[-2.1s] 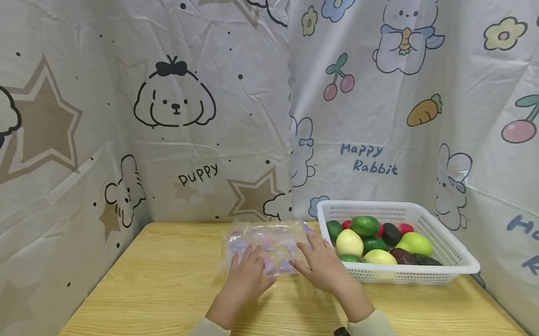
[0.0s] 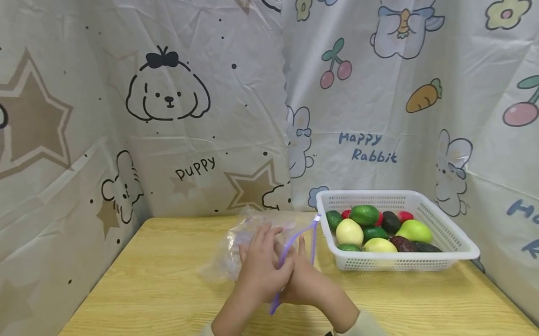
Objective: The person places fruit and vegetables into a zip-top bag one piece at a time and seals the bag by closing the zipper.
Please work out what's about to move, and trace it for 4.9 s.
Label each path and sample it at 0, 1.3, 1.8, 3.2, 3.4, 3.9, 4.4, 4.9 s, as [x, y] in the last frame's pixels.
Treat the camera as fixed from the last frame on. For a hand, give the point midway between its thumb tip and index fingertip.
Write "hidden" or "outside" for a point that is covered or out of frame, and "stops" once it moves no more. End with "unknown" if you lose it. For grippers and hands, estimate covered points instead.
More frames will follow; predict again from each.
clear zip-top bag with purple zipper: [261, 250] [261, 249] [261, 239] [267, 230] [268, 229] [267, 229] [267, 230] [270, 241]
pale yellow pear: [379, 247] [379, 247] hidden [369, 242] [368, 240] [369, 246] [371, 234] [315, 224]
left hand: [281, 236] [253, 228] [261, 244] [258, 226] [257, 225] [257, 226] [257, 226] [266, 229]
right hand: [258, 270] [268, 257] [351, 228] [362, 232] [359, 232] [356, 238] [358, 220] [305, 217]

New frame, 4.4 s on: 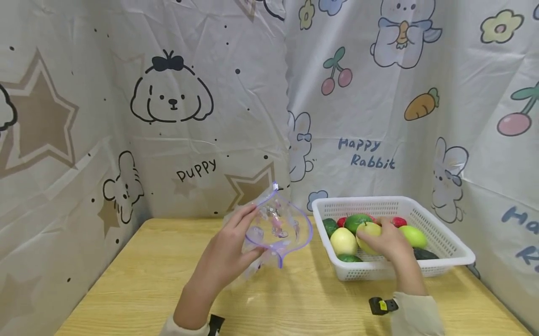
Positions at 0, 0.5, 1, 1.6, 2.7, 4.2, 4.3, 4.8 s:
clear zip-top bag with purple zipper: [268, 231] [271, 243] [265, 257] [271, 244] [279, 243] [274, 243] [275, 243] [279, 245]
pale yellow pear: [370, 237] [317, 225] [298, 243] [260, 264] hidden hidden hidden hidden
pale yellow pear: [344, 242] [344, 242] [344, 242] [344, 242] [340, 241] [336, 231] [335, 225] [314, 211]
left hand: [258, 227] [267, 230] [267, 241] [263, 236] [266, 225] [264, 226] [265, 227] [269, 228]
right hand: [356, 223] [306, 219] [287, 238] [289, 230] [325, 235] [324, 228] [322, 221] [305, 207]

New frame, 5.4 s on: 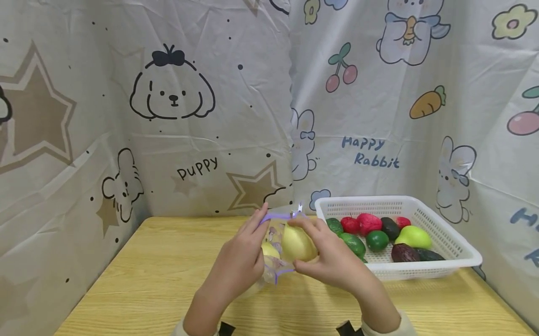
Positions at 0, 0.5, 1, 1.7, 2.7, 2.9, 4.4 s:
pale yellow pear: [268, 256] [268, 258] [263, 269] [261, 286] [266, 285] stops
pale yellow pear: [299, 243] [296, 253] [285, 251] hidden hidden hidden hidden
left hand: [259, 228] [261, 228] [256, 224] [250, 229] [242, 216] [245, 215] [261, 216]
right hand: [284, 241] [283, 247] [301, 230] [296, 216] [331, 216] [334, 240] [330, 245]

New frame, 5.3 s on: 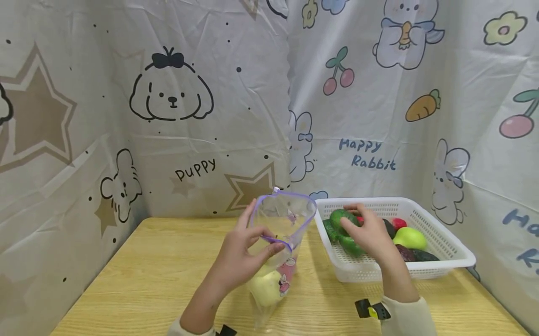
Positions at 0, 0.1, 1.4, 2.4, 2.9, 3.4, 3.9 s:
green lime: [343, 221] [345, 211] [281, 255] [281, 254] [280, 254] [278, 256] hidden
right hand: [333, 212] [334, 203] [305, 204] [335, 238] [331, 249] [330, 251] [332, 242]

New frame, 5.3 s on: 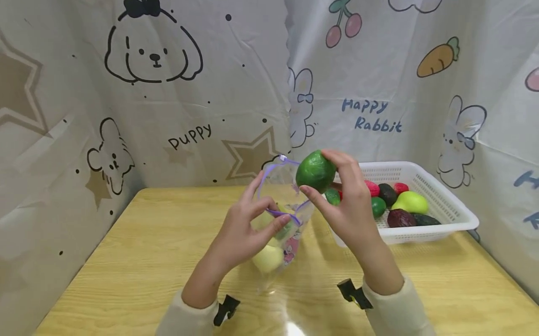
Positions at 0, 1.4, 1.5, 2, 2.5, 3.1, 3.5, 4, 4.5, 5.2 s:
green lime: [316, 172] [258, 220] stops
dark red wax apple: [401, 219] [401, 219] [401, 219] [390, 219] [370, 223] [349, 220] [350, 218] [352, 217] [359, 183] [321, 165]
left hand: [277, 219] [272, 215] [272, 216] [274, 217] [275, 218] [275, 217] [275, 218] [276, 217] [275, 210] [267, 196]
right hand: [304, 172] [379, 191] [380, 196] [375, 210] [354, 214] [336, 217] [337, 217] [338, 212] [344, 179] [312, 175]

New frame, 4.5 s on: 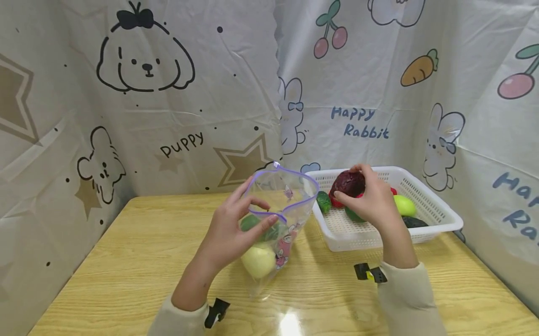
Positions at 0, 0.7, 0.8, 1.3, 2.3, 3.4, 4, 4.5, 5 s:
dark red wax apple: [348, 187] [309, 169] [307, 169] [274, 223] [274, 228] [271, 230] [270, 234] [268, 233] [266, 233]
dark avocado: [414, 222] [414, 222] [414, 222] [414, 222] [414, 222] [407, 222] [397, 224] [381, 197] [313, 164]
left hand: [267, 214] [259, 200] [258, 199] [257, 198] [258, 198] [258, 201] [258, 203] [255, 201] [249, 194]
right hand: [334, 183] [302, 178] [299, 179] [310, 171] [384, 165] [392, 224] [379, 227] [359, 192] [300, 163]

